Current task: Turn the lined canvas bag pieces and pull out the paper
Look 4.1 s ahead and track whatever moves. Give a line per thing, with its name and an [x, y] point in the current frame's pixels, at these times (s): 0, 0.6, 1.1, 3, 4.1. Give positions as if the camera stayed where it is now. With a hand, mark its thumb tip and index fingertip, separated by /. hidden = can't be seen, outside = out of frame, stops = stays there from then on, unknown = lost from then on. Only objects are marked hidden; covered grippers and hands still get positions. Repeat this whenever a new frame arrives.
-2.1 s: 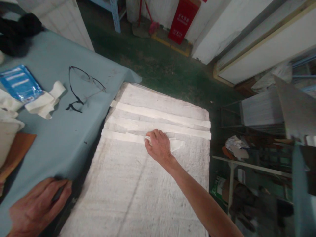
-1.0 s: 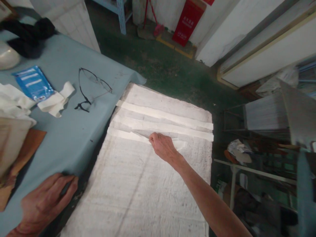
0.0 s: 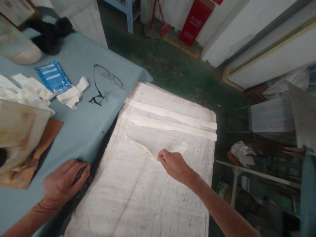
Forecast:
bundle of white strips: [155, 159] [128, 206] hidden hidden hidden
left hand: [87, 165]/[87, 169] [87, 166]/[87, 170] [78, 171]/[86, 167] unknown
right hand: [158, 161]/[156, 163] [135, 228]/[135, 231] unknown

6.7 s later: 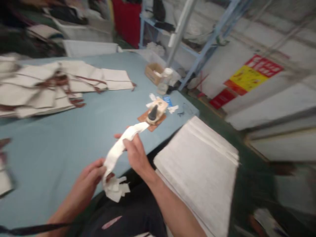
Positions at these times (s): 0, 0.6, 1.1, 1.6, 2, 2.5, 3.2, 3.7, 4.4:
bundle of white strips: [115, 153] outside outside outside hidden outside hidden outside hidden
white paper strip: hidden hidden hidden hidden hidden outside outside [10, 163] outside
right hand: [118, 143]/[120, 132] outside outside outside unknown

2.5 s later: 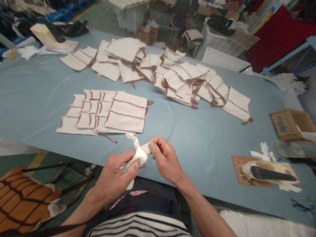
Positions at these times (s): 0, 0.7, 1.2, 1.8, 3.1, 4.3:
bundle of white strips: [138, 157] [97, 168] [93, 161] [85, 183] [77, 156] [86, 161]
white paper strip: [146, 148] [150, 129] [155, 115] [160, 92] [151, 119] [144, 138]
left hand: [139, 161]/[141, 169] [98, 165]/[97, 176] [90, 164]/[91, 173] [89, 174]/[92, 184] [76, 149]/[82, 149] [90, 154]/[90, 151]
right hand: [149, 143]/[149, 151] [159, 108]/[159, 113] [163, 97]/[167, 95] [165, 77]/[165, 84] [150, 126]/[150, 129] [151, 157]/[147, 155]

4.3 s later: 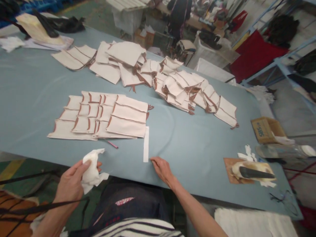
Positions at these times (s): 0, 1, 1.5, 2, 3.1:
bundle of white strips: [92, 170] [35, 173] outside outside outside
stack of brown-trimmed canvas pieces: [101, 117] [80, 108] [35, 91] outside [15, 79]
left hand: [96, 163]/[94, 159] [32, 163]/[47, 166] unknown
right hand: [153, 162]/[149, 160] [106, 131]/[108, 118] [61, 117]/[57, 105] [18, 110]/[14, 100] outside

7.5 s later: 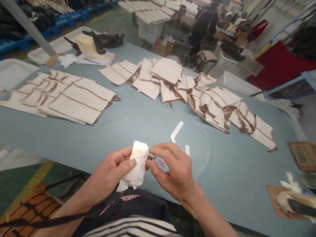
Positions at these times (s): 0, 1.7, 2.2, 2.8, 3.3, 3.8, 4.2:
bundle of white strips: [136, 165] hidden hidden [126, 163] [122, 175] [121, 179] [126, 184]
white paper strip: hidden [182, 105] [168, 113] [163, 124] stops
right hand: [148, 156]/[145, 155] [188, 97]/[192, 95] [165, 121]/[167, 119] [162, 127]/[164, 124] [129, 168]/[125, 168] [123, 177]/[128, 180] [134, 170]/[135, 178]

